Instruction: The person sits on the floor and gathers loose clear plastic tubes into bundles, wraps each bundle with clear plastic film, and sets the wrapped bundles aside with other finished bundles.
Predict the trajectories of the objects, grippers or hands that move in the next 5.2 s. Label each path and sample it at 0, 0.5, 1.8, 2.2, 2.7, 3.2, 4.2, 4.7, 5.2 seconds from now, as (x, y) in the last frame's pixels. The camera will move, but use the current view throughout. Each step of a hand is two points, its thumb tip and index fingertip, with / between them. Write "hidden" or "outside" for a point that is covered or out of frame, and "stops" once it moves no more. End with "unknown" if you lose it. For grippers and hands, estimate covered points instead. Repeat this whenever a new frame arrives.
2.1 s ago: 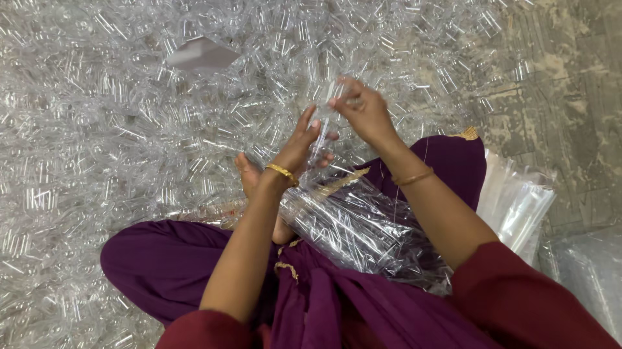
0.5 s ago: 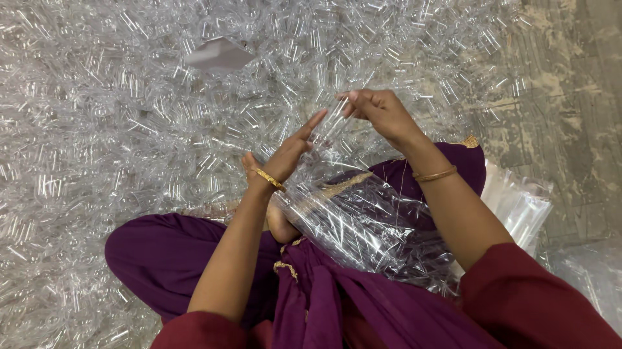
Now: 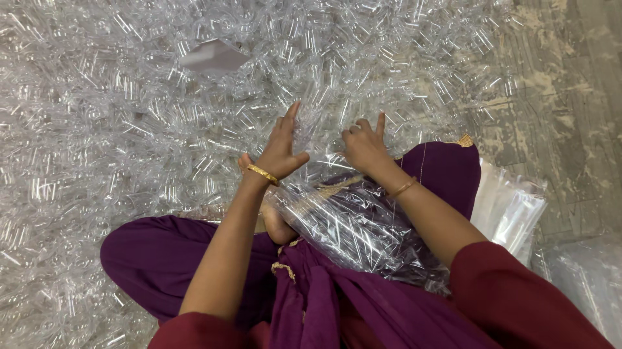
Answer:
clear plastic bag of tubes: (358, 228) (358, 228) (358, 228) (358, 228) (358, 228) (358, 228) (399, 239) (386, 220) (392, 231)
bundle of clear plastic tubes: (313, 126) (316, 116) (315, 116) (318, 110) (334, 100) (345, 66) (567, 197) (516, 263) (383, 243)
left hand: (303, 156)/(297, 103) (280, 151)/(295, 118) (269, 154)/(282, 125) (265, 156)/(279, 125) (285, 152)/(289, 113) (336, 124)/(339, 100) (501, 234)/(494, 200) (492, 220)/(496, 202) (549, 341)/(580, 311)
right hand: (339, 152)/(345, 136) (350, 114)/(340, 86) (367, 106)/(378, 81) (357, 98)/(359, 71) (388, 83)/(385, 71) (344, 153)/(347, 131) (564, 275)/(597, 256) (559, 302)/(570, 277) (426, 271)/(428, 237)

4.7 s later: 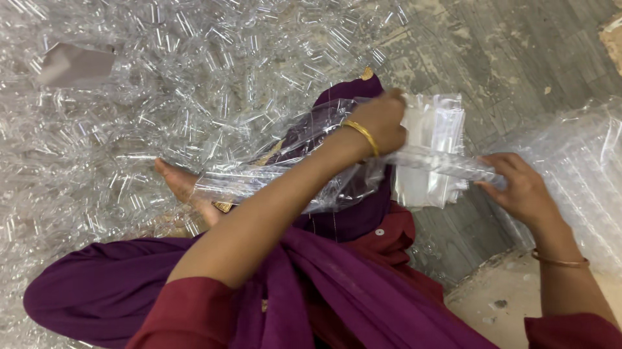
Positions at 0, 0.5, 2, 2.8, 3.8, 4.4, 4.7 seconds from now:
clear plastic bag of tubes: (301, 163) (313, 171) stops
bundle of clear plastic tubes: (437, 165) (303, 183) hidden hidden hidden hidden hidden
bundle of clear plastic tubes: hidden hidden (198, 96) (228, 85) (195, 104) (181, 107) (187, 109)
left hand: (393, 128)/(394, 112) (463, 214)/(482, 179) (214, 110)/(193, 91) (235, 112)/(215, 97) (201, 126)/(179, 116) (191, 130)/(167, 122) (197, 131)/(174, 124)
right hand: (478, 184)/(480, 158) (349, 194)/(341, 164) (290, 54)/(285, 56) (256, 48)/(251, 55) (230, 63)/(234, 13) (207, 84)/(224, 38) (209, 79)/(231, 29)

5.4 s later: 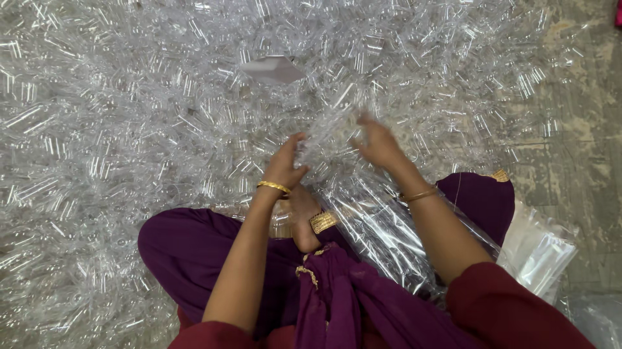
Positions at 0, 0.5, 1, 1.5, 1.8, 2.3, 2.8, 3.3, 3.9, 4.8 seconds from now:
clear plastic bag of tubes: (389, 238) (389, 238) (389, 238) (389, 238) (389, 238) (388, 237) (394, 233) (406, 241) (403, 246) (406, 231)
bundle of clear plastic tubes: (328, 126) (343, 139) (354, 86) (368, 94) (457, 125) outside (525, 340) (430, 246) hidden hidden
left hand: (308, 167)/(302, 134) (283, 163)/(299, 136) (361, 153)/(351, 135) (364, 152)/(358, 127) (405, 173)/(406, 164) (490, 310)/(501, 303) (510, 275)/(505, 269) (544, 344)/(550, 328) (417, 196)/(405, 191) (396, 157)/(389, 129)
right hand: (346, 140)/(353, 115) (386, 130)/(382, 106) (345, 178)/(349, 154) (360, 185)/(371, 160) (437, 180)/(458, 155) (573, 327)/(621, 321) outside (493, 312)/(519, 298) (541, 249)/(539, 247) (412, 152)/(416, 154)

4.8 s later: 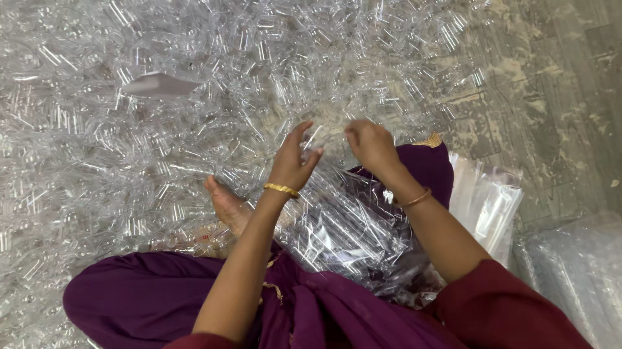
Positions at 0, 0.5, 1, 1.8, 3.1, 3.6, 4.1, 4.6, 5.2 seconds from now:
bundle of clear plastic tubes: (319, 139) (312, 145) (289, 140) (304, 139) (308, 129) (321, 133) (304, 126) (325, 90) (311, 80)
left hand: (322, 149)/(310, 121) (312, 168)/(302, 135) (288, 167)/(276, 136) (293, 168)/(288, 135) (280, 165)/(281, 134) (271, 164)/(285, 137) (255, 170)/(260, 140) (286, 161)/(283, 126) (307, 132)/(313, 110)
right hand: (343, 137)/(348, 137) (326, 123)/(322, 122) (305, 127)/(297, 118) (330, 113)/(323, 107) (363, 106)/(363, 111) (360, 119)/(358, 109) (348, 122)/(360, 107) (326, 130)/(325, 107) (308, 172)/(321, 140)

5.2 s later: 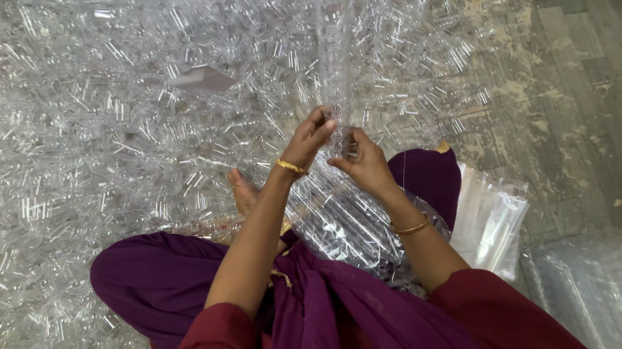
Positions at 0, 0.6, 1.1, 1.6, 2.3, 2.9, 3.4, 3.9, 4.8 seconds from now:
clear plastic bag of tubes: (355, 228) (341, 219) (339, 220) (358, 219) (366, 207) (388, 170) outside (372, 234) outside
bundle of clear plastic tubes: (335, 78) (543, 248) (473, 295) (441, 243) hidden hidden hidden hidden hidden
left hand: (330, 122)/(335, 106) (431, 266)/(434, 253) (447, 251)/(450, 224) (476, 280)/(474, 272) (517, 278)/(515, 266) (329, 188)/(314, 173) outside (318, 218)/(319, 202) (405, 206)/(429, 196)
right hand: (327, 161)/(341, 133) (496, 278)/(526, 261) (488, 320)/(510, 303) (486, 299)/(514, 289) (510, 245)/(530, 241) (548, 140)/(543, 125) (591, 304)/(592, 283) (433, 234)/(424, 240) outside

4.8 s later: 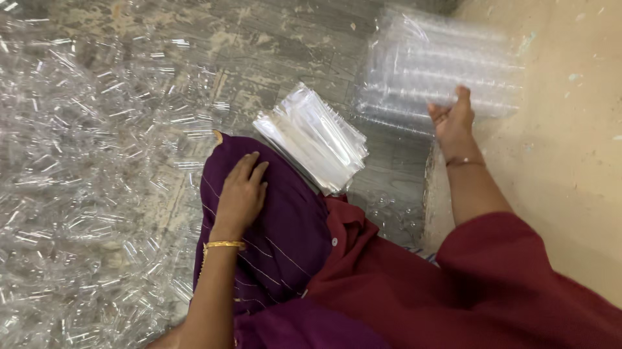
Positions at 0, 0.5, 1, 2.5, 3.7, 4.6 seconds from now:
clear plastic bag of tubes: (447, 66) (383, 111) stops
empty clear plastic bag: hidden hidden hidden (220, 223) (173, 259) (89, 204)
empty clear plastic bag: hidden hidden hidden (220, 223) outside outside
left hand: (266, 182)/(266, 159) (263, 183)/(265, 160) (263, 185)/(265, 163) (104, 288)/(99, 286) (159, 318)/(136, 300) (140, 339)/outside
right hand: (462, 82)/(448, 93) (465, 81)/(440, 105) (305, 144)/(309, 120) (266, 142)/(268, 136) (161, 211)/(164, 213) (138, 160)/(139, 164)

